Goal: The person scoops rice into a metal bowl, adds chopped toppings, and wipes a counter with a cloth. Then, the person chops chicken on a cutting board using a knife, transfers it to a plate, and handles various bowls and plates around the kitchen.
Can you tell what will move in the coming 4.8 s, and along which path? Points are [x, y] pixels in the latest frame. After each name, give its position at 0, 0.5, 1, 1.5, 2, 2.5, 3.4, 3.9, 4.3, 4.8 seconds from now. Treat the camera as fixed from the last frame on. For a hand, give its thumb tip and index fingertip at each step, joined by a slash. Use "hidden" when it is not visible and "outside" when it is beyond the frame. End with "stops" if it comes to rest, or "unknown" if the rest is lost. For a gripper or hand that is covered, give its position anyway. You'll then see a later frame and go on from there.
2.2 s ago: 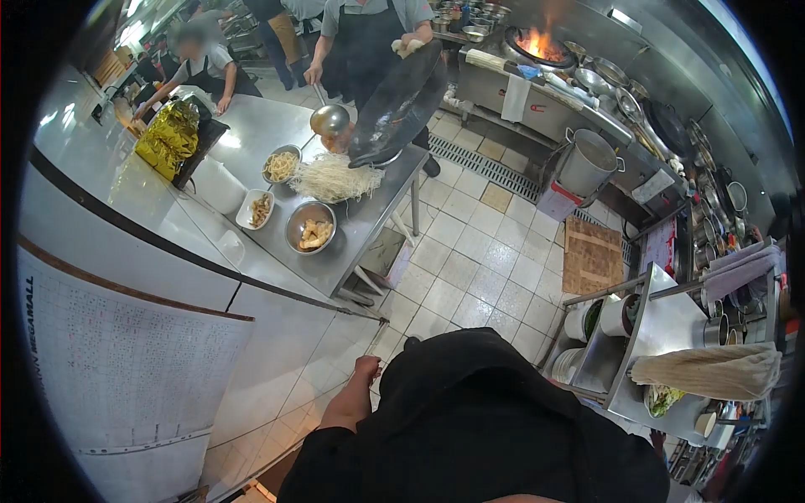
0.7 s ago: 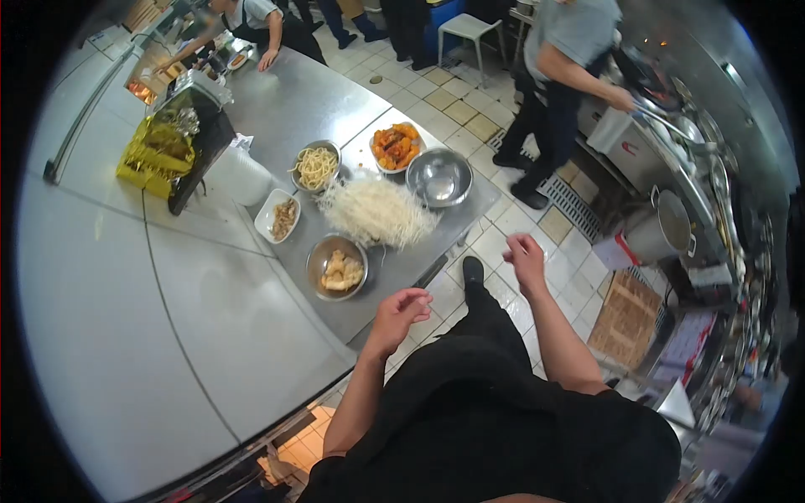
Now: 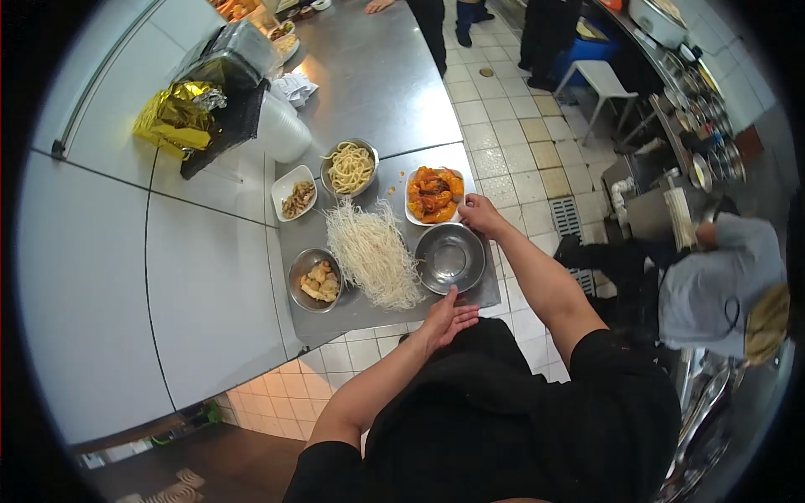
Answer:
steel mixing bowl: [449, 258] [462, 265] [429, 306] [332, 392] [321, 453] [302, 480] [329, 403] [330, 377] [325, 384] [307, 423]
white dish of orange glazed food: [435, 195] [408, 124] [345, 115] [345, 115] [345, 115] [345, 115] hidden hidden hidden hidden
left hand: [455, 286]/[466, 299] [462, 297]/[465, 298] [424, 342]/[429, 334] [346, 413]/[346, 404] [340, 462]/[340, 453] [330, 477]/[329, 471] outside/[465, 499] outside/[464, 502] outside outside
right hand: [457, 207]/[458, 208] [429, 134]/[430, 139] [416, 218]/[418, 224] [392, 255]/[406, 245] [420, 244]/[436, 229] [303, 449]/[305, 443] [321, 380]/[321, 374] [326, 352]/[326, 346] [321, 356]/[326, 352] [305, 346]/[308, 341]

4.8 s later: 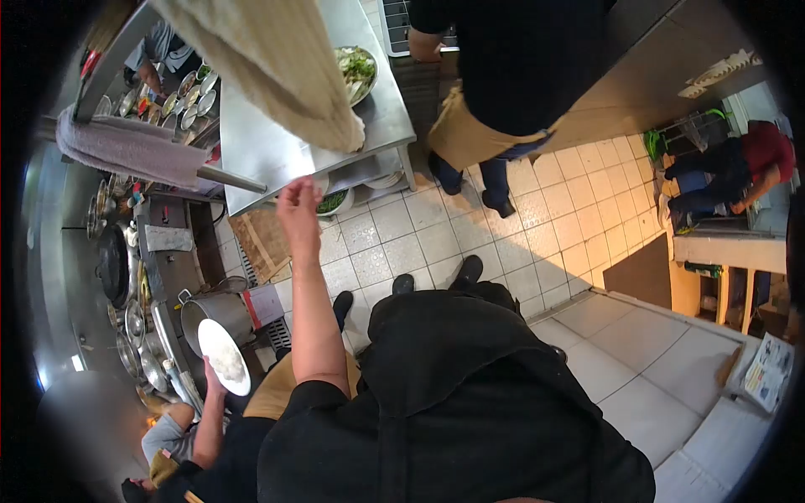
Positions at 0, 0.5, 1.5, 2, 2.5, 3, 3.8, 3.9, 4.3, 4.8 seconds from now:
steel mixing bowl: [556, 298] [581, 227] hidden hidden outside outside outside stops
left hand: [310, 183]/[309, 179] [262, 93]/[215, 96] outside outside outside outside outside outside outside [342, 27]/[347, 32]
right hand: [550, 361]/[547, 365] [589, 240]/[589, 242] [561, 105]/[561, 111] [508, 43]/[511, 45] outside outside outside outside outside outside

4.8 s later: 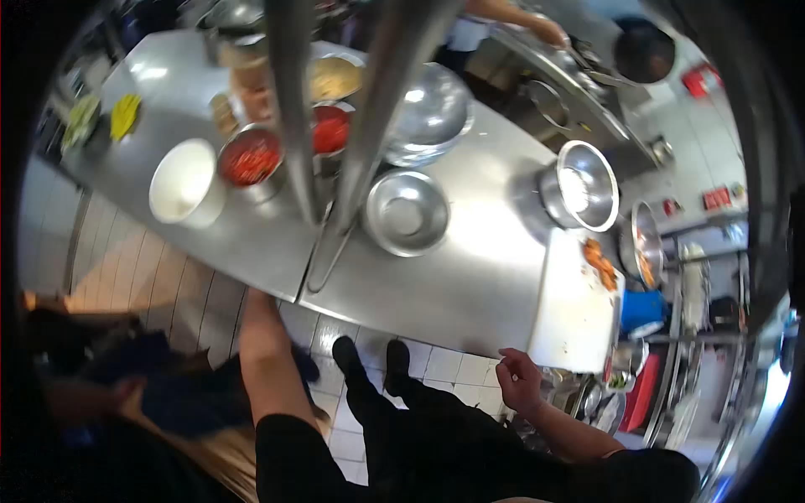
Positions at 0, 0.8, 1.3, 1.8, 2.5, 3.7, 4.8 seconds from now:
white square dish: hidden [254, 344] [470, 363] [576, 300] [609, 321] stops
steel cleaver: hidden [639, 330] [640, 329] [631, 331] [638, 345] [621, 355] [638, 347]
fried chicken leg: [606, 274] [606, 274] [606, 274] [606, 274] [611, 285] [586, 315] [572, 312]
left hand: [265, 250]/[257, 252] [259, 357]/[267, 361] [420, 387]/[423, 393] [532, 302]/[518, 284] [617, 296]/[612, 286] [593, 331]/[594, 308] [578, 318]/[581, 292]
right hand: [504, 365]/[507, 353] [591, 361]/[597, 349] [615, 350]/[621, 341] [606, 357]/[615, 348] [610, 365]/[611, 361] [597, 379]/[592, 378] [611, 372]/[609, 372]

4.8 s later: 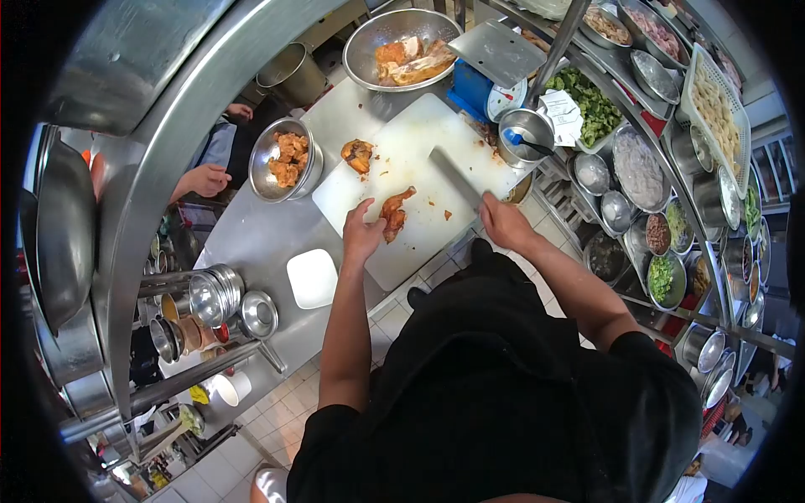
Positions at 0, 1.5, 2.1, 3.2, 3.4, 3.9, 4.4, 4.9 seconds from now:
steel cleaver: [457, 179] [449, 199] [467, 202] [422, 199] [422, 197] [409, 199] [414, 207] [421, 208]
fried chicken leg: [395, 213] [452, 148] stops
fried chicken breast piece: [357, 156] [405, 217] [417, 206] [419, 201] [419, 201] [418, 198] stops
left hand: [389, 223]/[373, 201] [417, 234]/[402, 205] [414, 220]/[415, 202] [406, 218]/[398, 211] [406, 220]/[399, 211] [402, 218]/[394, 206] [437, 169]/[436, 131] [400, 248]/[395, 222]
right hand: [485, 212]/[488, 209] [473, 222]/[477, 222] [485, 230]/[488, 233] [448, 226]/[451, 221] [448, 228]/[450, 223] [436, 235]/[435, 229] [429, 239]/[431, 234] [437, 244]/[439, 233]

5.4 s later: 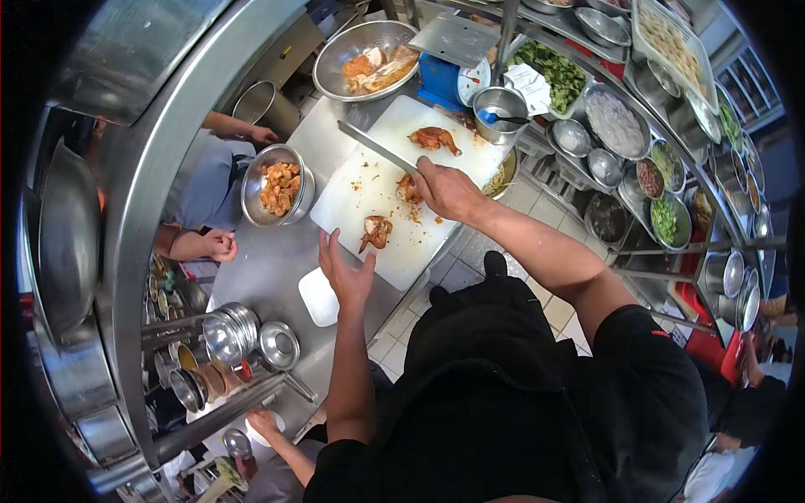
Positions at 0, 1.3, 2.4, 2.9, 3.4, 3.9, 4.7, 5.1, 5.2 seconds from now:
steel cleaver: [379, 148] [432, 173] [459, 197] [377, 265] [450, 199] [452, 234] [421, 225] [398, 236] [382, 235]
fried chicken breast piece: [409, 190] [409, 190] [429, 183] [342, 259] [325, 296] stops
left hand: [374, 255]/[340, 231] [419, 209]/[393, 191] [449, 177]/[431, 169] [347, 247]/[337, 251] [366, 253]/[345, 251] [384, 224]/[369, 222] [395, 244]/[372, 229] [386, 248]/[374, 241] [386, 246]/[374, 240]
right hand: [422, 182]/[429, 176] [467, 199]/[473, 197] [478, 218]/[482, 230] [402, 260]/[414, 266] [483, 225]/[485, 228] [488, 252]/[491, 251] [458, 241]/[463, 237] [442, 247]/[447, 242] [428, 247]/[430, 242]

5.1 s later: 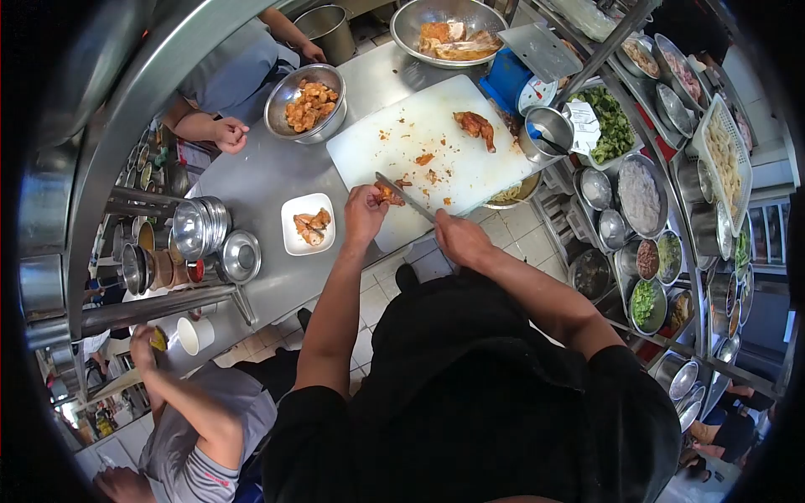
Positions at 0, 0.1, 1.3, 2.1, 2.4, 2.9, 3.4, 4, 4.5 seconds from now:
steel cleaver: [406, 197] [391, 190] [430, 211] [423, 216] [348, 217] [336, 205] [490, 178] [530, 231] [463, 114]
fried chicken leg: [475, 127] [475, 127] [475, 127] [475, 127] [475, 127] [475, 127] [475, 127] [459, 144] [453, 148]
fried chicken wing piece: [390, 192] [392, 193] [404, 192] [389, 202] [315, 225] [315, 227] hidden hidden [329, 212]
left hand: [387, 204]/[379, 193] [388, 203]/[380, 192] [393, 209]/[406, 180] [384, 218]/[391, 194] [326, 232]/[317, 213] [316, 238]/[304, 224] [354, 201]/[336, 184] [461, 152]/[475, 132] [446, 160]/[451, 143]
right hand: [443, 226]/[448, 224] [429, 220]/[432, 217] [457, 238]/[456, 242] [455, 240]/[460, 244] [388, 218]/[393, 222] [374, 206]/[379, 201] [515, 221]/[517, 220] [540, 272]/[541, 265] [490, 153]/[493, 148]

